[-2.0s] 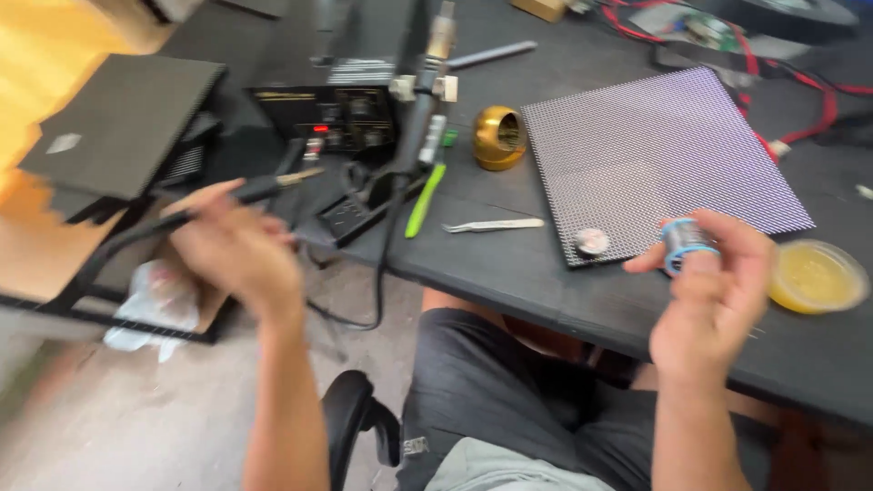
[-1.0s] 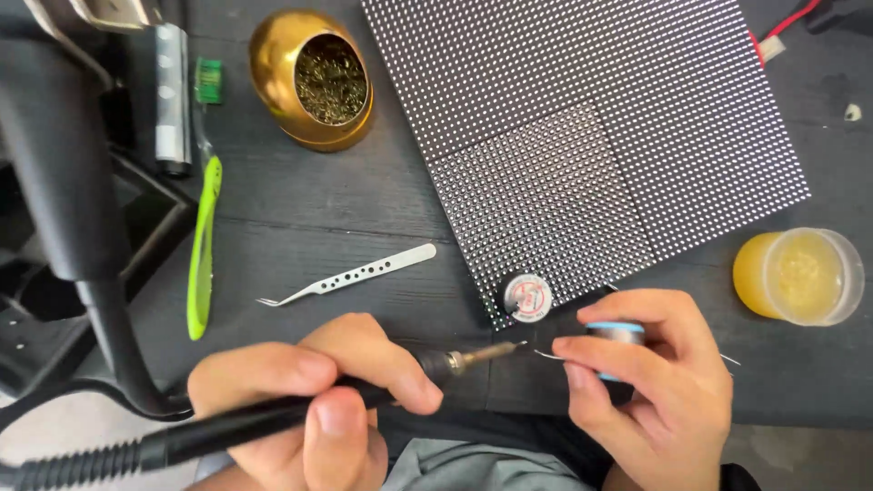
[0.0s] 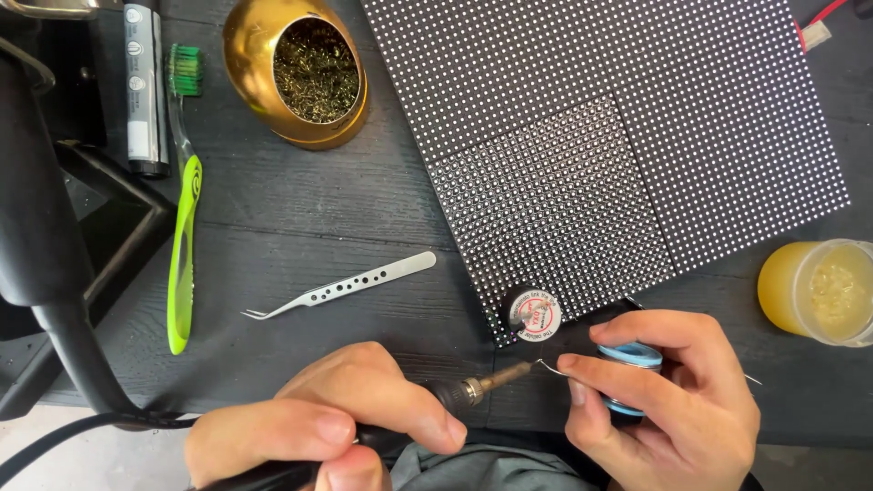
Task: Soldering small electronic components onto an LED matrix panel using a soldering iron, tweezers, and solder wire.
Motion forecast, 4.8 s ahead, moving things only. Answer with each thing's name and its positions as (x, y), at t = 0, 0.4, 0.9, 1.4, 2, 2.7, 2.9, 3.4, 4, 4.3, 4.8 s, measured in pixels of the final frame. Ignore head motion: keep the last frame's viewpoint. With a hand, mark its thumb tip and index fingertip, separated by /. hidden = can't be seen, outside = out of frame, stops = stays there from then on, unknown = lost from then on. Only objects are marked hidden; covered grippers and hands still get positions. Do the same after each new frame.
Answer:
black soldering iron: (375, 441) (374, 436) (375, 434) (374, 435) (374, 437) (375, 445) (376, 447) (379, 451) (382, 452) (385, 458) (395, 459)
blue spool of solder wire: (629, 378) (629, 378) (628, 377) (628, 377) (628, 378) (628, 378) (628, 379) (630, 379) (653, 375) (700, 364) (774, 284)
left hand: (348, 445)/(338, 433) (339, 448)/(326, 429) (339, 446)/(328, 423) (337, 460)/(322, 431) (347, 455)/(322, 434) (353, 457)/(320, 445) (356, 461)/(328, 445) (360, 459)/(325, 452) (367, 457)/(331, 450) (363, 487)/(338, 465) (352, 473)/(343, 459)
right hand: (572, 364)/(569, 355) (574, 362)/(568, 356) (574, 358)/(567, 355) (575, 361)/(570, 356) (573, 359)/(567, 357) (575, 360)/(570, 355) (576, 361)/(571, 356) (580, 360)/(573, 354) (606, 367)/(598, 355) (721, 387)/(711, 349) (775, 291)/(801, 298)

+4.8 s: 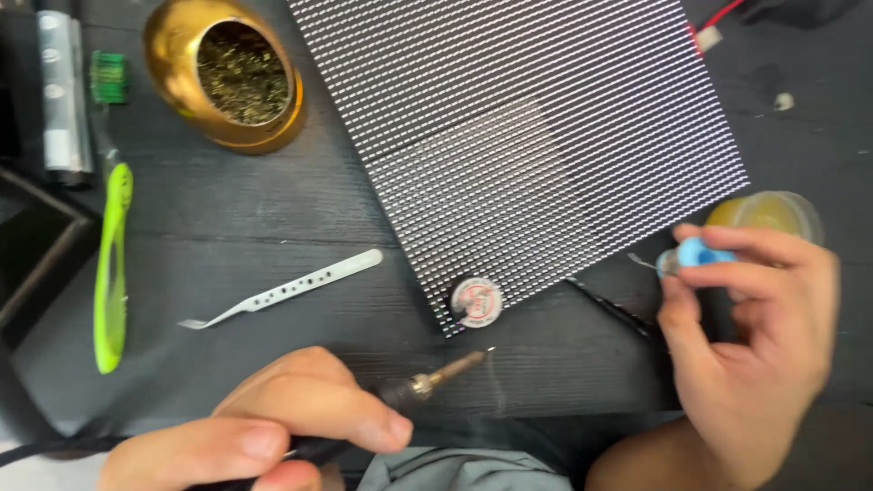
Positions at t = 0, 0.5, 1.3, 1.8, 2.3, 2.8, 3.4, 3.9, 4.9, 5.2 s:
black soldering iron: (316, 445) outside (239, 486) (252, 477) (282, 449) (289, 440) (300, 442) (310, 442) (325, 440) (323, 442)
black tweezers: (628, 316) (646, 339) (700, 346) (625, 358) (557, 358) (552, 360) (554, 361) (555, 359) stops
left hand: (274, 463)/(259, 447) outside/(238, 459) (257, 484)/(244, 452) (268, 461)/(240, 449) (271, 461)/(252, 443) (279, 461)/(250, 436) (287, 451)/(254, 436) (293, 456)/(254, 437) (291, 456)/(261, 439) (303, 456)/(267, 441)
right hand: (683, 268)/(702, 271) (646, 351)/(662, 321) (759, 365)/(762, 353) (632, 363)/(634, 330) (541, 359)/(534, 333) (530, 358)/(520, 342) (537, 360)/(524, 351) stops

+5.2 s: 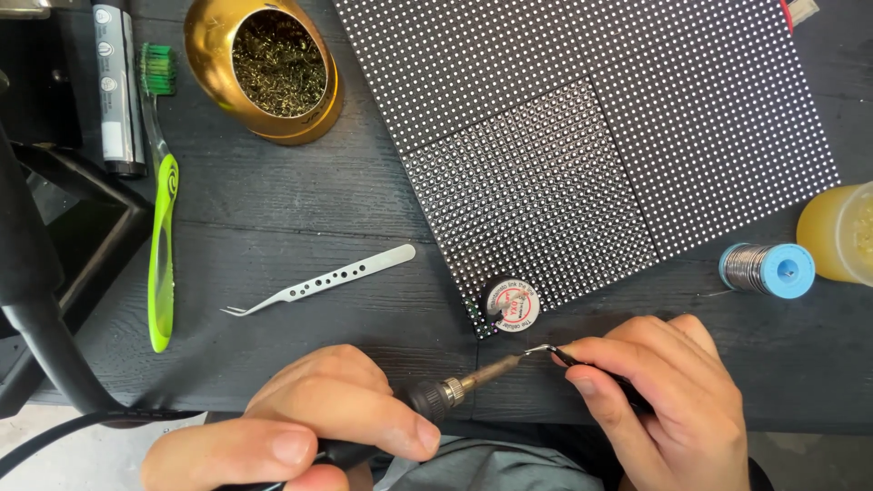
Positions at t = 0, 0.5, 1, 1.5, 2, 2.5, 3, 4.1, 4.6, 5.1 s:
black soldering iron: (344, 451) (346, 454) (343, 455) (341, 457) (337, 459) (334, 460) stops
left hand: (323, 462)/(286, 450) (317, 477)/(302, 454) (312, 477)/(291, 450) (324, 488)/(306, 451) (309, 488)/(296, 452) outside/(279, 453) (309, 479)/(291, 450) (296, 484)/(285, 457) (297, 479)/(288, 451) (295, 490)/(281, 455)

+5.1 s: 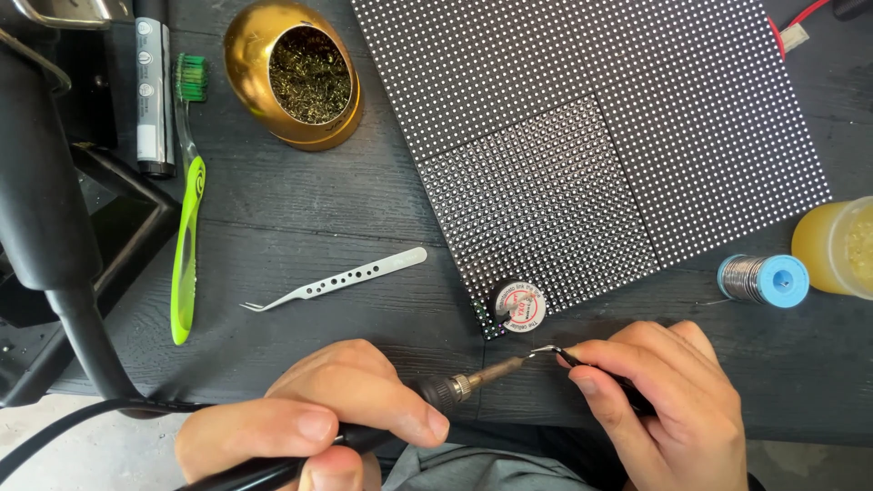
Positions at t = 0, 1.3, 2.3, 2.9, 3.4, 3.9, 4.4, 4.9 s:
black soldering iron: (355, 439) (258, 474) (247, 476) (221, 486) (225, 481) (220, 484) (215, 483) (211, 484)
left hand: (322, 460)/(311, 427) (312, 468)/(310, 442) (300, 468)/(304, 438) (273, 477)/(283, 445) (279, 473)/(291, 439) (274, 475)/(284, 439) (265, 473)/(280, 440) (265, 475)/(276, 437)

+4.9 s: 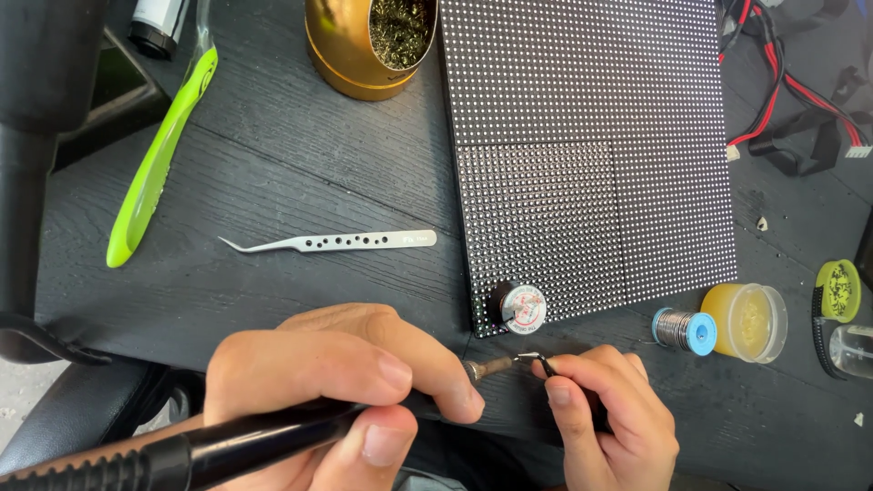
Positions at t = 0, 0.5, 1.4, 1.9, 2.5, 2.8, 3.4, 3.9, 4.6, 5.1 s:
black soldering iron: (314, 421) (316, 421) (318, 425) (318, 427) (313, 426) (309, 428) (296, 425) (246, 405) hidden hidden
black tweezers: (563, 382) (563, 382) (562, 382) (562, 382) (562, 382) (562, 383) (563, 382) (562, 381) (602, 377) (645, 400)
left hand: (396, 415)/(398, 376) (394, 414)/(397, 379) (397, 412)/(390, 380) (392, 414)/(382, 375) (395, 421)/(399, 386) (389, 414)/(383, 380) (374, 411)/(370, 371) (356, 401)/(356, 358) unknown

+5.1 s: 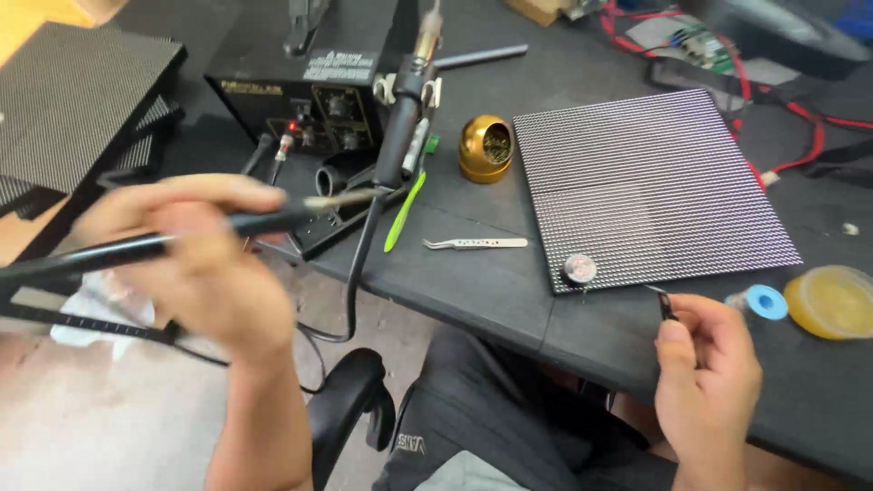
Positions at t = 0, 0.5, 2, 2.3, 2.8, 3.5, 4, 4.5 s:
black soldering iron: (205, 232) (504, 143) (422, 171) (409, 175) (419, 166) (351, 259) (395, 309) (446, 361)
black tweezers: (668, 311) (674, 321) (693, 353) (683, 351) (668, 345) (675, 339) (689, 331) (718, 345)
gold dome-shaped tip cleaner: (486, 147) (509, 160) (479, 190) (475, 198) (471, 201) (526, 232) stops
left hand: (173, 215)/(183, 204) (519, 139)/(510, 141) (436, 161)/(450, 166) (432, 171)/(446, 176) (436, 170)/(440, 172) (353, 232)/(361, 236) (369, 279)/(383, 283) (427, 356)/(426, 340)
right hand: (677, 324)/(675, 302) (672, 328)/(664, 306) (685, 362)/(674, 331) (684, 363)/(667, 340) (668, 357)/(650, 339) (685, 350)/(667, 330) (708, 342)/(687, 319) (712, 354)/(712, 335)

